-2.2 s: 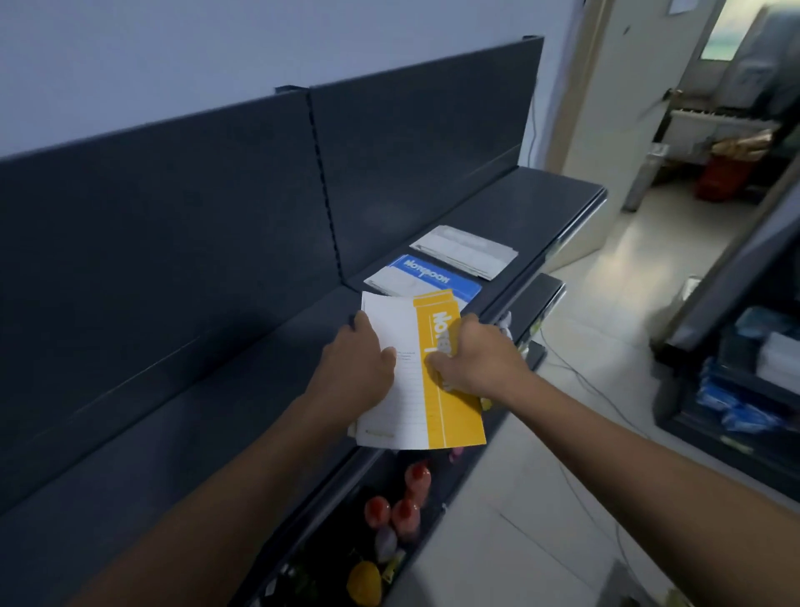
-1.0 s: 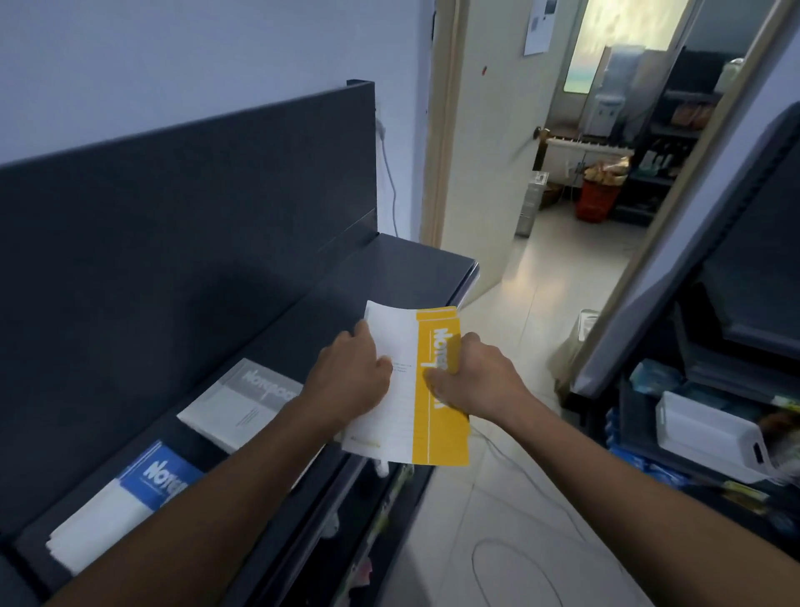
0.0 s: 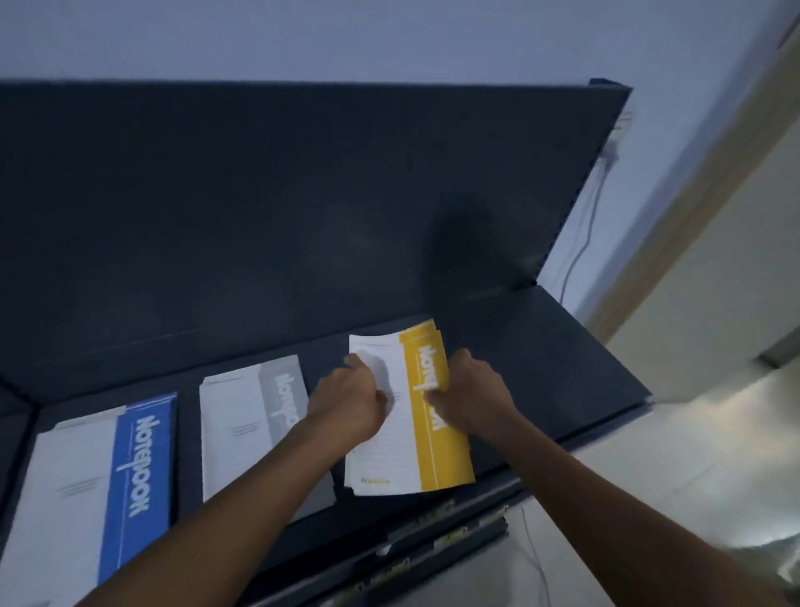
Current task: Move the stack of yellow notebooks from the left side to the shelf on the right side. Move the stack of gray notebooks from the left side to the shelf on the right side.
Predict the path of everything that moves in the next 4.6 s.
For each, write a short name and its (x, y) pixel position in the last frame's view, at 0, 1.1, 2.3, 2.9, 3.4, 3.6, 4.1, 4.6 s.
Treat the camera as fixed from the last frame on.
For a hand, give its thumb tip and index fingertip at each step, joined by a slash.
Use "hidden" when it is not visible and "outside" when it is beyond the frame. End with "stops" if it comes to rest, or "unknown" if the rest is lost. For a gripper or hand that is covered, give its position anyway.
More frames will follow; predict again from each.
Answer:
stack of yellow notebooks: (402, 411) (386, 404) hidden hidden hidden hidden hidden hidden
left hand: (385, 386)/(348, 356) (318, 380)/(302, 376) unknown
right hand: (432, 388)/(450, 375) (359, 355)/(370, 341) unknown

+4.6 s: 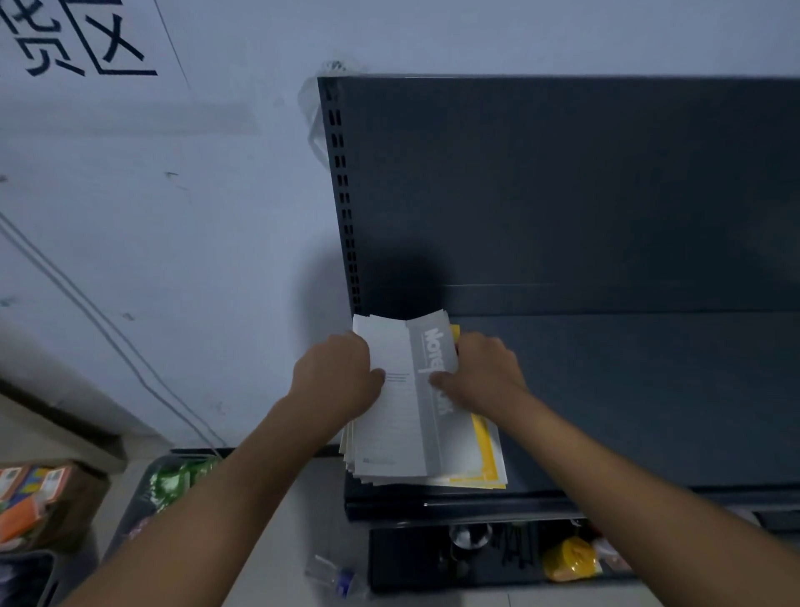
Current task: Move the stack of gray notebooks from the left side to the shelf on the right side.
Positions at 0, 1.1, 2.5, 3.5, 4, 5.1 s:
stack of gray notebooks: (402, 394) (378, 393) outside outside outside outside
left hand: (381, 360)/(355, 359) (356, 350)/(323, 336) outside outside outside outside
right hand: (431, 372)/(455, 369) (419, 380)/(440, 386) outside outside outside outside

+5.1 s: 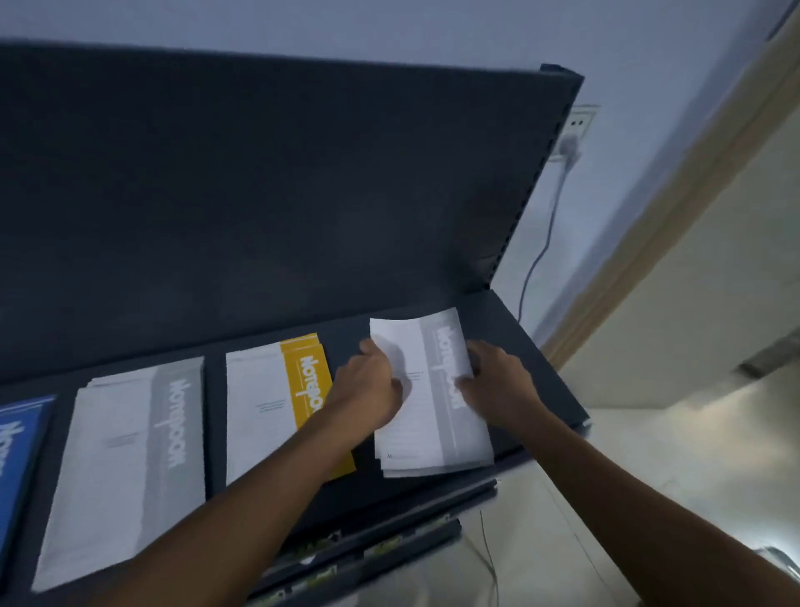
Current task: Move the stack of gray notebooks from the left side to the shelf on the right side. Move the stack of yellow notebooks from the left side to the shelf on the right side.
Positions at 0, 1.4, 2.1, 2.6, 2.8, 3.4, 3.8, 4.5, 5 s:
stack of gray notebooks: (426, 393) (402, 379) stops
left hand: (397, 373)/(367, 347) (117, 414)/(95, 423) unknown
right hand: (462, 376)/(454, 347) (187, 390)/(171, 370) unknown

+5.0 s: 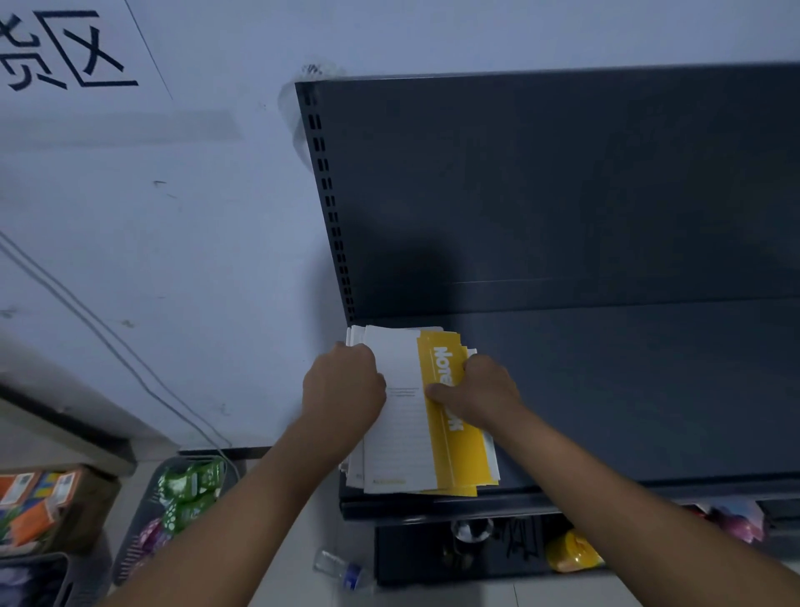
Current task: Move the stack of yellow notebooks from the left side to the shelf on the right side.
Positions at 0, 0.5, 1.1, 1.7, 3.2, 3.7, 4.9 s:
stack of yellow notebooks: (414, 408) (430, 419) (444, 422) (441, 434) outside outside outside
left hand: (373, 365)/(360, 380) (387, 372)/(367, 381) (398, 377)/(374, 384) (401, 372)/(379, 380) outside outside outside
right hand: (425, 383)/(450, 383) (435, 389)/(456, 386) (456, 397)/(464, 393) (442, 405)/(452, 403) outside outside outside

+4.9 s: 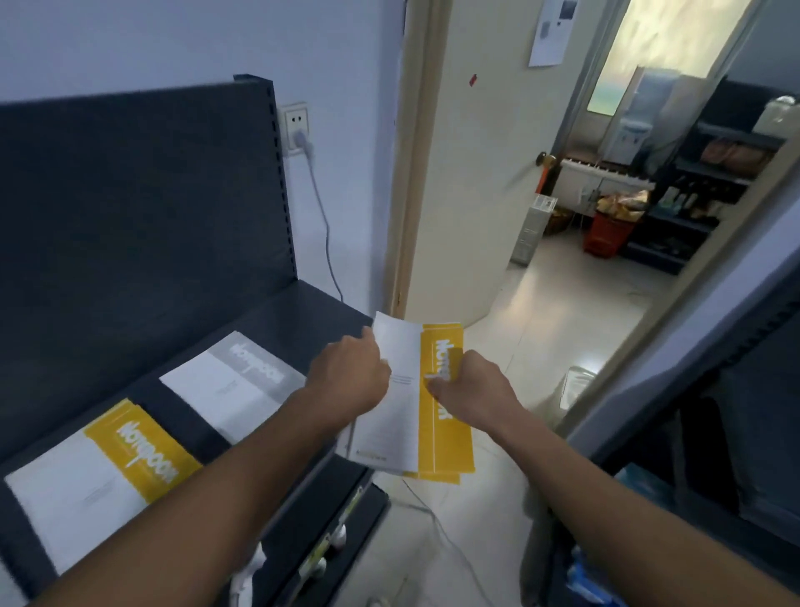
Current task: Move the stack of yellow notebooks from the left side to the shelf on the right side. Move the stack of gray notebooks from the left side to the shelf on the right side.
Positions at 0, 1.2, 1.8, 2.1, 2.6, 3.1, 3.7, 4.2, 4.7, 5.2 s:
stack of yellow notebooks: (410, 397) (335, 333) stops
left hand: (381, 351)/(364, 319) (302, 330)/(284, 335) (276, 317)/(268, 328) (145, 396)/(118, 414) unknown
right hand: (432, 377)/(446, 380) (336, 310)/(340, 300) (304, 304)/(299, 294) (198, 360)/(179, 348) outside unknown

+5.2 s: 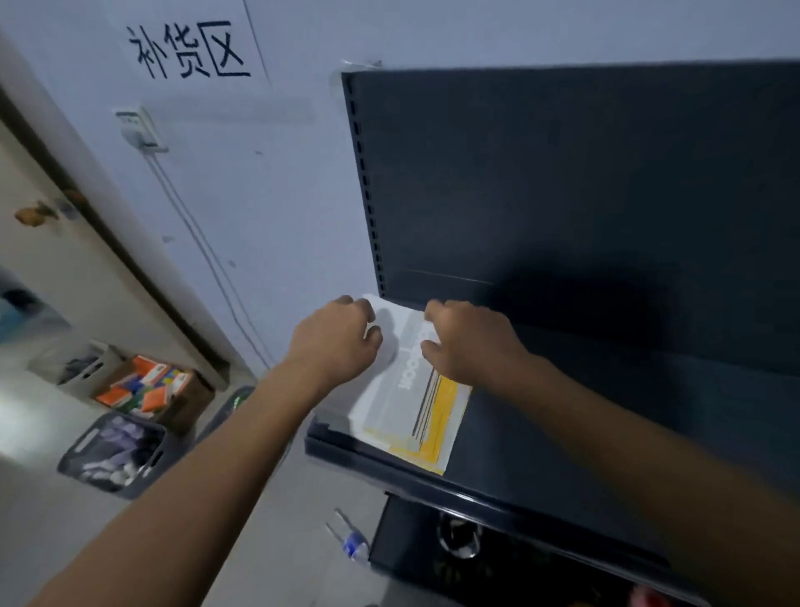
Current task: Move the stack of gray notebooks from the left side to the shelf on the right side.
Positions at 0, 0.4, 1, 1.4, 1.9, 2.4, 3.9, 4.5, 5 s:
stack of gray notebooks: (388, 369) (373, 365) (365, 376) (367, 380) (364, 374) (364, 369) outside outside outside
left hand: (374, 322)/(369, 313) (363, 348)/(336, 331) (348, 346)/(322, 351) (353, 340)/(328, 354) (343, 345)/(320, 347) (349, 336)/(340, 335) outside outside outside
right hand: (425, 336)/(434, 321) (394, 358)/(427, 357) (393, 374)/(414, 387) (396, 377)/(420, 392) (397, 366)/(415, 371) (386, 361)/(410, 365) outside unknown

